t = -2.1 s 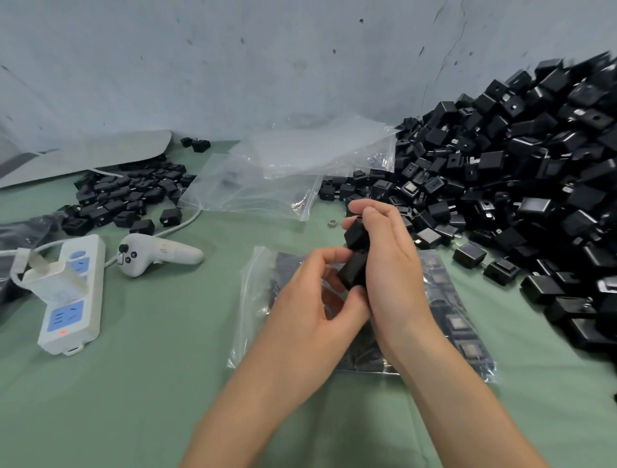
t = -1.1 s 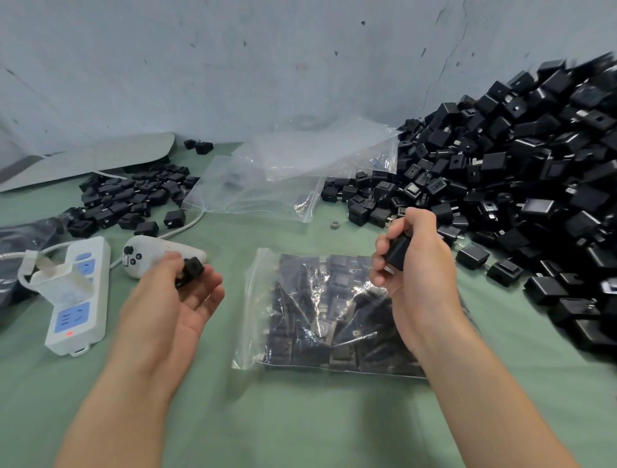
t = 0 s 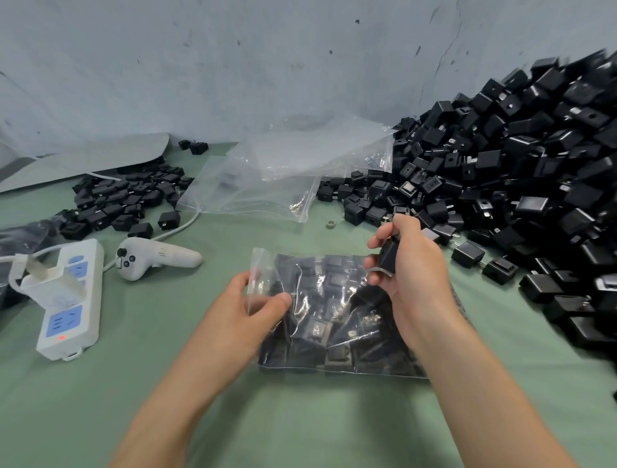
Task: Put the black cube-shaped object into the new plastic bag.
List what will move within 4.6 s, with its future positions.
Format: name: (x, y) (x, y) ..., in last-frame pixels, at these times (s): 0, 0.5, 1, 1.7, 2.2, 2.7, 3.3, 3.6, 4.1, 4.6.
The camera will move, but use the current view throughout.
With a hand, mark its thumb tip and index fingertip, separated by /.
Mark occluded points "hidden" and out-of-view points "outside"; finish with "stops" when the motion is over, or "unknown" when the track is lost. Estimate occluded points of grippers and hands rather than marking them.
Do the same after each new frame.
black cube-shaped charger: (389, 255) (386, 257) (385, 256) (379, 257) (384, 256) (383, 256) (410, 239) (373, 247) (361, 245) (429, 227)
left hand: (287, 290)/(273, 276) (259, 302)/(262, 289) (257, 285)/(264, 295) (282, 303)/(281, 310) (278, 293)/(290, 303) (286, 291)/(305, 312) (288, 283)/(296, 295) (267, 277)/(278, 288) (280, 278)/(283, 291) (292, 292)/(295, 296)
right hand: (389, 224)/(377, 235) (384, 225)/(374, 237) (385, 226)/(373, 237) (380, 226)/(366, 239) (383, 226)/(372, 238) (383, 227)/(370, 238) (414, 204)/(398, 218) (370, 217)/(358, 237) (340, 220)/(329, 253) (432, 191)/(420, 201)

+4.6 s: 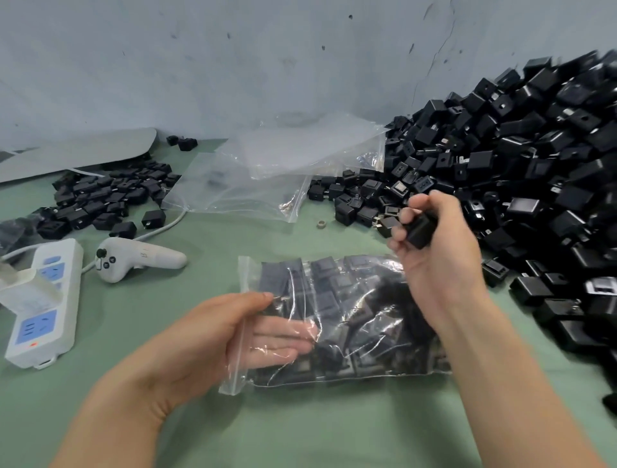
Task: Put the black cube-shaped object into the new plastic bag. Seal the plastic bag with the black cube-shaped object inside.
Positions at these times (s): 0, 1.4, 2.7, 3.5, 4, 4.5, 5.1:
black cube-shaped charger: (420, 230) (301, 240) (278, 323) hidden hidden hidden hidden
clear zip bag filled with black chargers: (339, 320) (355, 325) (345, 325) (355, 329) stops
left hand: (279, 297)/(282, 300) (227, 239)/(247, 260) (257, 317)/(274, 308) (280, 319)/(278, 329) (232, 312)/(222, 342) (241, 265)/(245, 298) (239, 267)/(240, 294)
right hand: (424, 193)/(411, 203) (286, 243)/(287, 219) (334, 239)/(315, 220) (329, 253)/(314, 245) (324, 266)/(312, 263) (317, 267)/(311, 263) (286, 257)/(277, 251)

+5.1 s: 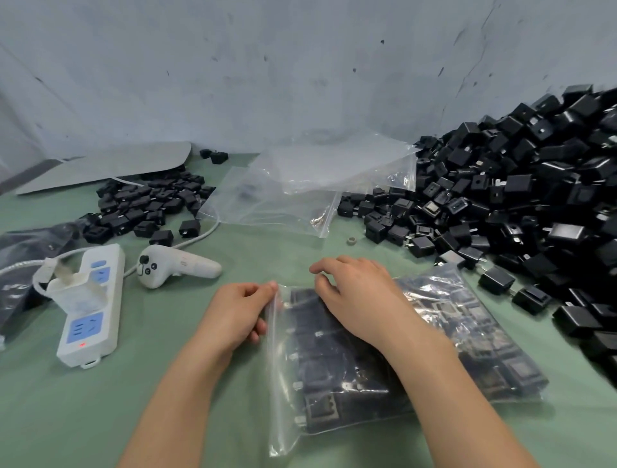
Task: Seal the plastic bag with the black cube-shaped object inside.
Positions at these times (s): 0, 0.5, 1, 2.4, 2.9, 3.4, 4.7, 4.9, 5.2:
clear zip bag filled with black chargers: (390, 351) (392, 350) (394, 362) stops
left hand: (273, 280)/(272, 306) (276, 280)/(271, 308) (273, 299)/(269, 320) (269, 317)/(266, 350) (271, 320)/(266, 355) (273, 324)/(270, 355) (277, 330)/(273, 363) (276, 331)/(270, 367) (278, 336)/(274, 373)
right hand: (322, 273)/(311, 266) (303, 284)/(294, 289) (296, 297)/(287, 304) (279, 302)/(278, 305) (279, 294)/(278, 298) (283, 287)/(280, 291) stops

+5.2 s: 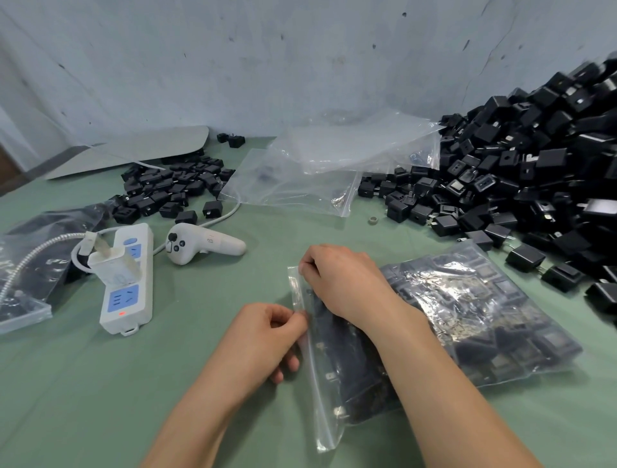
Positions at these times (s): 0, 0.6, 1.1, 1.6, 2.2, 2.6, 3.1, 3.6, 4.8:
clear zip bag filled with black chargers: (420, 332) (419, 330) (417, 337) (422, 347) (426, 351) (427, 350) (427, 353) (435, 372) (442, 351)
left hand: (304, 309)/(302, 343) (306, 322)/(299, 356) (307, 338)/(307, 375) (309, 348)/(314, 385) (320, 384)/(318, 429) (325, 405)/(319, 464) (336, 422)/outside (314, 408)/(311, 458) (321, 356)/(322, 395)
right hand: (308, 258)/(308, 266) (307, 257)/(307, 267) (295, 263)/(287, 255) (316, 320)/(277, 322) (317, 318)/(294, 327) (315, 312)/(296, 324) (314, 313)/(295, 323) (365, 367)/(353, 371) (308, 391)/(287, 418)

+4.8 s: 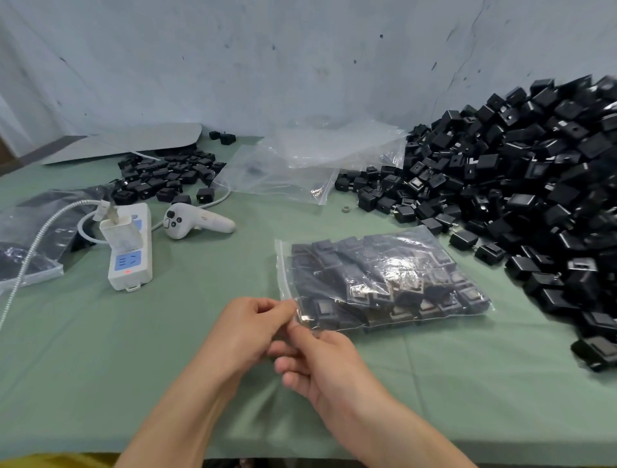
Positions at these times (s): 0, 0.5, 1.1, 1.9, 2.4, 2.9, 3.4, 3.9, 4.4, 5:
clear zip bag filled with black chargers: (378, 282) (376, 282) (376, 278) (380, 272) (378, 271) (386, 269) (369, 274) (363, 270) (347, 248) (315, 227)
left hand: (294, 301)/(294, 327) (285, 272)/(275, 285) (267, 239)/(268, 247) (279, 284)/(278, 300) (286, 236)/(279, 246) (268, 237)/(271, 251) (328, 249)/(329, 268) (339, 264)/(339, 269) (294, 246)/(311, 251) (270, 229)/(278, 226)
right hand: (283, 321)/(265, 339) (287, 325)/(274, 344) (287, 324)/(274, 339) (268, 318)/(256, 320) (270, 323)/(261, 323) (304, 262)/(293, 299) (423, 245)/(433, 237) (418, 245)/(429, 237) (398, 215)/(386, 238) (376, 222)/(343, 212)

